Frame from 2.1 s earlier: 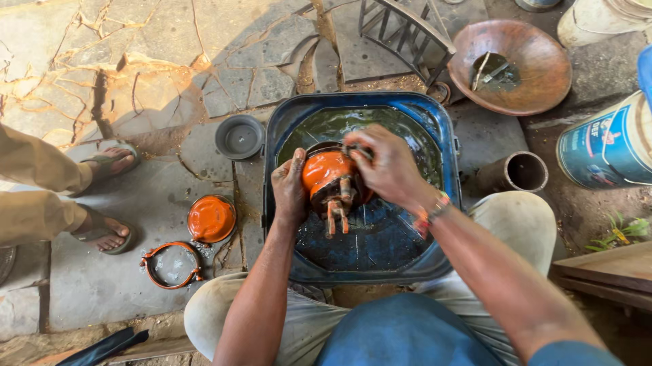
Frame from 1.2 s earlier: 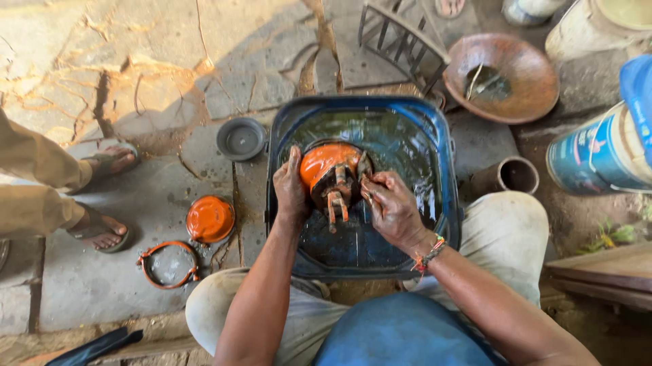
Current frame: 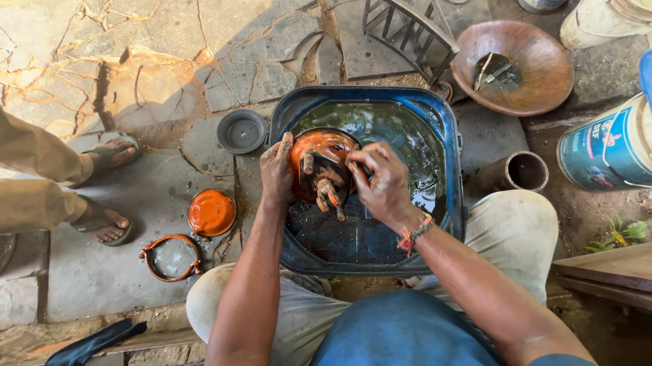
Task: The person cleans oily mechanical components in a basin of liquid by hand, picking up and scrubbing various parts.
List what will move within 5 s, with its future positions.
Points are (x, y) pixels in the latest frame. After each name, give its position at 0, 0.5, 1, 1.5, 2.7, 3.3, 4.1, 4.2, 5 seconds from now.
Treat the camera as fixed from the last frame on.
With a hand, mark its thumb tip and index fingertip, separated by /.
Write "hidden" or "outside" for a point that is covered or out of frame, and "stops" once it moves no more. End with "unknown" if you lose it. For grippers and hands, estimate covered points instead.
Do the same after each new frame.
orange metal brake chamber housing with forked rod: (323, 167) (325, 166) (331, 170) (337, 174) (331, 167) (346, 170) (354, 163) (345, 165) (345, 166)
small dark oily rag: (362, 171) (383, 175) (383, 165) (376, 204) (328, 160) (330, 169) (334, 180) (334, 181) (332, 186)
left hand: (289, 136)/(301, 144) (288, 133)/(299, 144) (299, 138)/(308, 150) (308, 133)/(310, 153) (309, 125)/(310, 125) (343, 162)/(344, 142) (345, 158)/(344, 143) (333, 180)/(330, 166) (340, 166)/(338, 151)
right hand: (356, 169)/(356, 164) (385, 165)/(385, 162) (387, 148)/(380, 140) (381, 182)/(379, 169) (327, 170)/(322, 138) (359, 146)/(337, 131) (359, 126)/(343, 126) (361, 128)/(344, 128) (357, 132)/(342, 131)

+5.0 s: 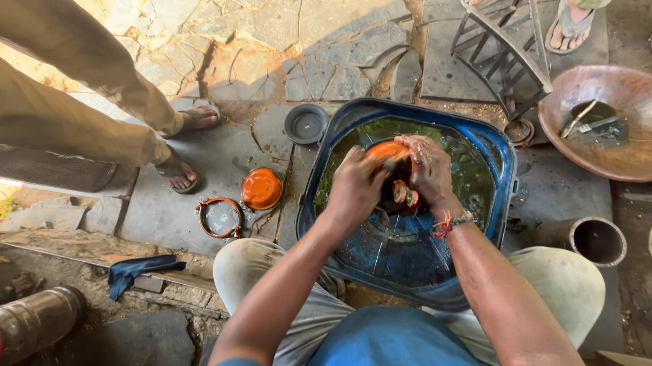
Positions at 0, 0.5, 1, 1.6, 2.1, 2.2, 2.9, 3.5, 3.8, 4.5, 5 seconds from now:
orange metal brake chamber housing with forked rod: (393, 175) (395, 173) (397, 163) (399, 168) (401, 167) (400, 159) (400, 180) (412, 188) (409, 184) (409, 175) (394, 181)
small dark oily rag: (374, 190) (372, 192) (364, 197) (363, 147) (355, 159) (354, 170) hidden hidden (407, 200) (404, 235) (376, 231)
left hand: (386, 173)/(388, 159) (377, 200)/(370, 197) (371, 200)/(369, 197) (361, 151)/(360, 151) (359, 156)/(355, 156) (360, 171)/(356, 174) (389, 160)/(389, 157) (405, 159)/(409, 158) (402, 173)/(398, 178) (396, 225)/(390, 222) (369, 162)/(380, 166)
right hand: (413, 145)/(400, 141) (423, 133)/(407, 137) (435, 126)/(413, 131) (437, 130)/(413, 134) (441, 121)/(416, 126) (447, 118)/(421, 123) (408, 202)/(413, 155) (418, 195)/(423, 156) (419, 194)/(424, 156) (431, 182)/(439, 159) (423, 178)/(424, 159)

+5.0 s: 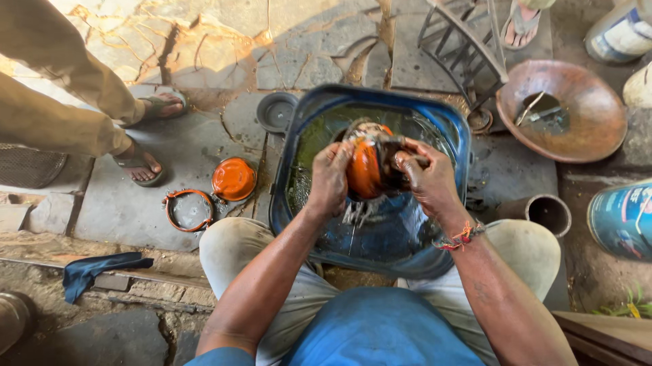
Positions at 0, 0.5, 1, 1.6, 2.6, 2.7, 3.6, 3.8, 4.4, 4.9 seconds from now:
orange metal brake chamber housing with forked rod: (371, 163) (322, 153) (335, 168) (345, 168) (349, 164) (348, 164) (352, 163) (351, 164) (346, 166) (353, 170)
small dark oily rag: (354, 211) (364, 207) (392, 167) (364, 140) (368, 151) (373, 145) (379, 157) (386, 153) (394, 145) (401, 137)
left hand: (348, 144)/(357, 148) (291, 129)/(303, 128) (319, 137)/(323, 152) (330, 137)/(332, 153) (335, 135)/(336, 150) (335, 135)/(336, 150) (338, 137)/(337, 153) (337, 136)/(336, 153) (334, 136)/(331, 157) (340, 139)/(335, 158)
right hand: (399, 158)/(399, 142) (384, 203)/(380, 194) (394, 166)/(386, 152) (364, 152)/(361, 128) (372, 171)/(367, 160) (378, 173)/(371, 162) (382, 141)/(391, 147) (384, 133)/(386, 152) (399, 172)/(387, 160) (409, 144)/(402, 129)

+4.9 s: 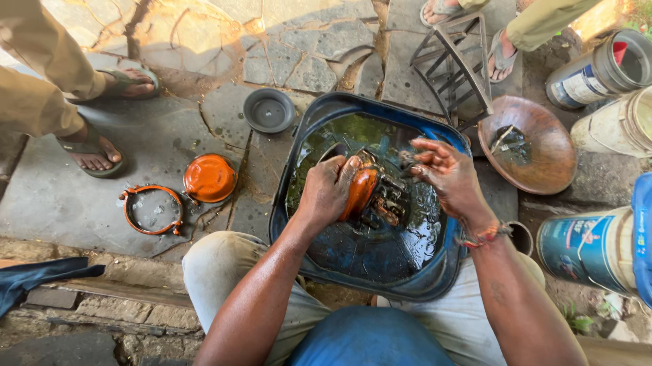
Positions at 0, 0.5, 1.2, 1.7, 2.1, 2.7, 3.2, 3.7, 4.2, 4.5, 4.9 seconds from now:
orange metal brake chamber housing with forked rod: (365, 191) (361, 196) (352, 190) (353, 188) (352, 187) (352, 183) (359, 181) (364, 176) stops
small dark oily rag: (410, 162) (383, 181) (393, 194) (382, 190) (375, 186) (377, 176) (388, 194) (382, 180) (382, 175) (386, 170) (387, 165)
left hand: (356, 157)/(345, 176) (352, 158)/(339, 176) (343, 152)/(335, 172) (339, 154)/(329, 177) (341, 152)/(331, 176) (347, 148)/(341, 166) (349, 144)/(347, 158) stops
right hand: (416, 170)/(411, 154) (387, 173)/(386, 164) (382, 190)/(384, 182) (379, 204)/(377, 199) (384, 190)/(384, 181) (384, 185)/(382, 178) (401, 172)/(395, 175) (390, 183)/(391, 168) (382, 176)/(390, 166) (391, 161)/(391, 169) (386, 156)/(389, 176)

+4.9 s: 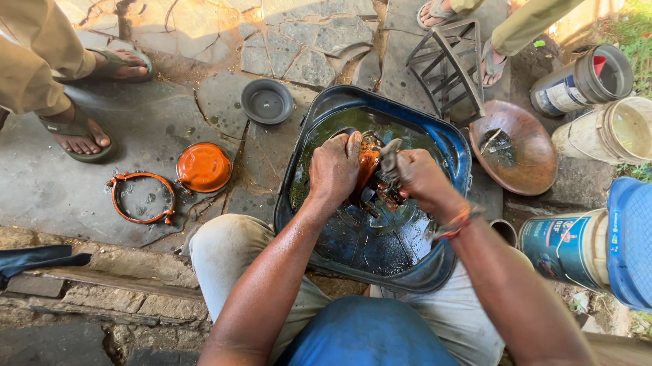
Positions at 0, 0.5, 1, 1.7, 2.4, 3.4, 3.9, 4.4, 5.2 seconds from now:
small dark oily rag: (389, 161) (390, 163) (393, 166) (388, 166) (394, 161) (392, 153) (413, 161) (432, 169) (381, 160)
right hand: (389, 152)/(390, 172) (392, 179)/(400, 155) (392, 193)/(385, 177) (388, 177)/(397, 156) (389, 170)/(404, 169) (388, 154)/(393, 175) (385, 191)/(387, 165) (428, 169)/(424, 154) (390, 167)/(389, 155)

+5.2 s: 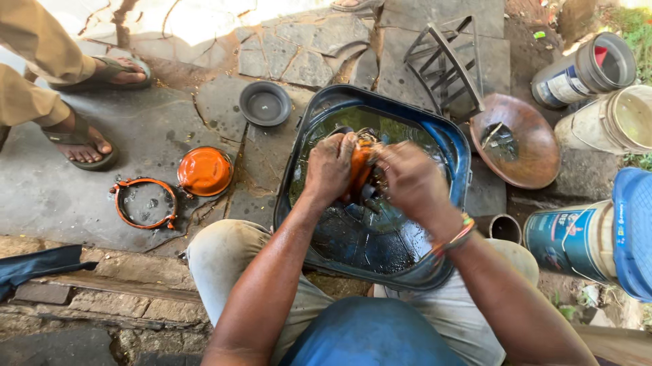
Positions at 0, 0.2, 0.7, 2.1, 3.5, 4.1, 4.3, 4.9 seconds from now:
orange metal brake chamber housing with forked rod: (362, 169) (360, 173) (352, 181) (366, 171) (359, 173) (356, 178) (364, 171) (365, 171)
small dark oily rag: (375, 157) (388, 156) hidden (394, 172) (379, 176) (376, 168) (389, 168) (387, 171)
left hand: (350, 136)/(351, 153) (347, 136)/(350, 152) (334, 131)/(357, 153) (361, 141)/(353, 154) (357, 141)/(348, 157) (357, 143)/(349, 160) (353, 145)/(347, 158) (336, 146)/(342, 164)
right hand: (384, 163)/(382, 151) (390, 149)/(389, 143) (354, 166)/(350, 161) (389, 154)/(393, 149) (388, 180)/(379, 184) (391, 181)/(390, 183) (386, 168)/(385, 172) (408, 177)/(400, 184)

